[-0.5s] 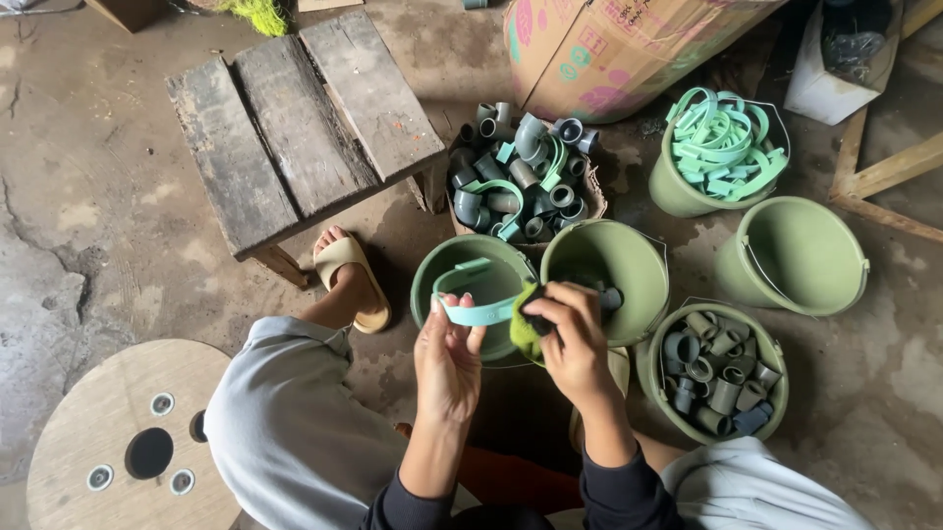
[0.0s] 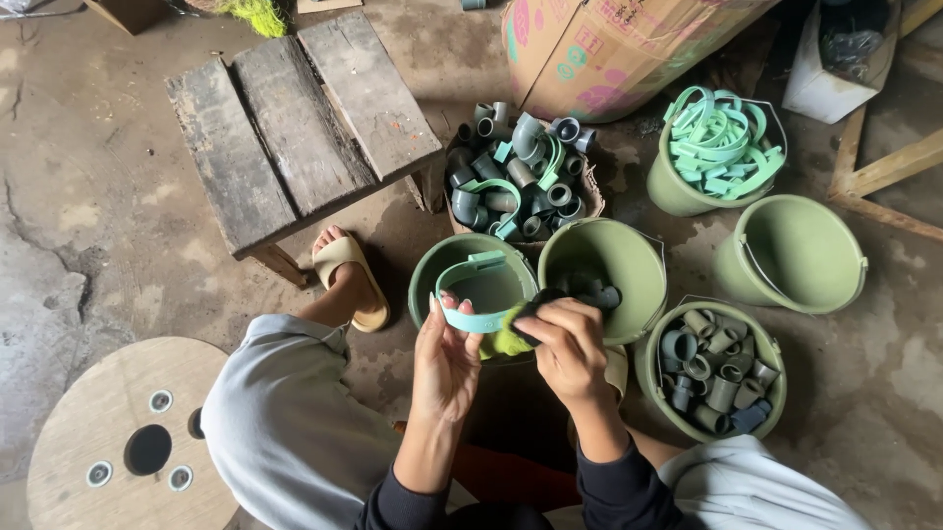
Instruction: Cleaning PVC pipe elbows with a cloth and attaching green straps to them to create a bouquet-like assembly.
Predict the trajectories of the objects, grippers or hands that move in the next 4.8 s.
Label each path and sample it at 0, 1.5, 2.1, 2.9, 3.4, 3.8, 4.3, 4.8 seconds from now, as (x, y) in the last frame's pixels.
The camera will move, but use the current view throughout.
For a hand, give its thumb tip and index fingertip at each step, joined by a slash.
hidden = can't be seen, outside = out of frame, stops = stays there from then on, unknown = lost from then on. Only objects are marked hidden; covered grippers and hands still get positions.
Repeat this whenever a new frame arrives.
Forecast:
mint green curved plastic pipe clamp: (466, 318) (446, 290) (451, 306) (465, 332) (484, 323) (497, 311) (489, 319) (484, 321)
yellow-green and black cleaning cloth: (519, 327) (549, 330) (452, 387) (431, 322) (494, 298) (525, 279) (484, 297) (456, 344)
left hand: (434, 306)/(447, 296) (438, 308)/(455, 305) (420, 287)/(442, 275) (388, 302)/(446, 280) (486, 319)/(481, 289) (497, 324)/(492, 290) (492, 322)/(487, 288) (384, 334)/(488, 302)
right hand: (544, 318)/(517, 323) (556, 321)/(554, 301) (475, 374)/(454, 392) (446, 349)/(435, 344) (502, 303)/(502, 303) (528, 283)/(521, 286) (499, 303)/(496, 295) (470, 336)/(446, 344)

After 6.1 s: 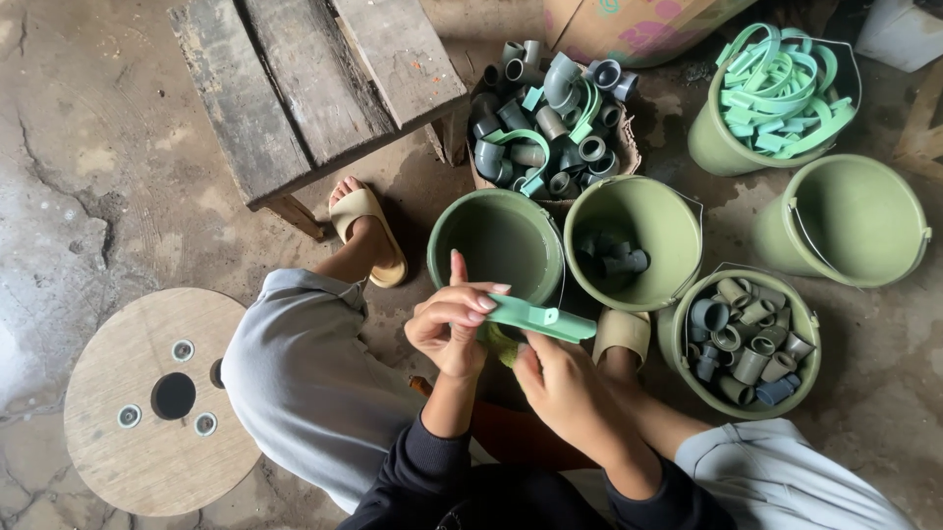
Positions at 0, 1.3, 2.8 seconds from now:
mint green curved plastic pipe clamp: (523, 314) (482, 308) (526, 315)
yellow-green and black cleaning cloth: (502, 344) (520, 374) (551, 373)
left hand: (471, 315)/(480, 324) (430, 294)/(438, 299) (481, 306)/(487, 307)
right hand: (528, 350)/(514, 326) (508, 342)/(509, 330) (535, 359)/(539, 342)

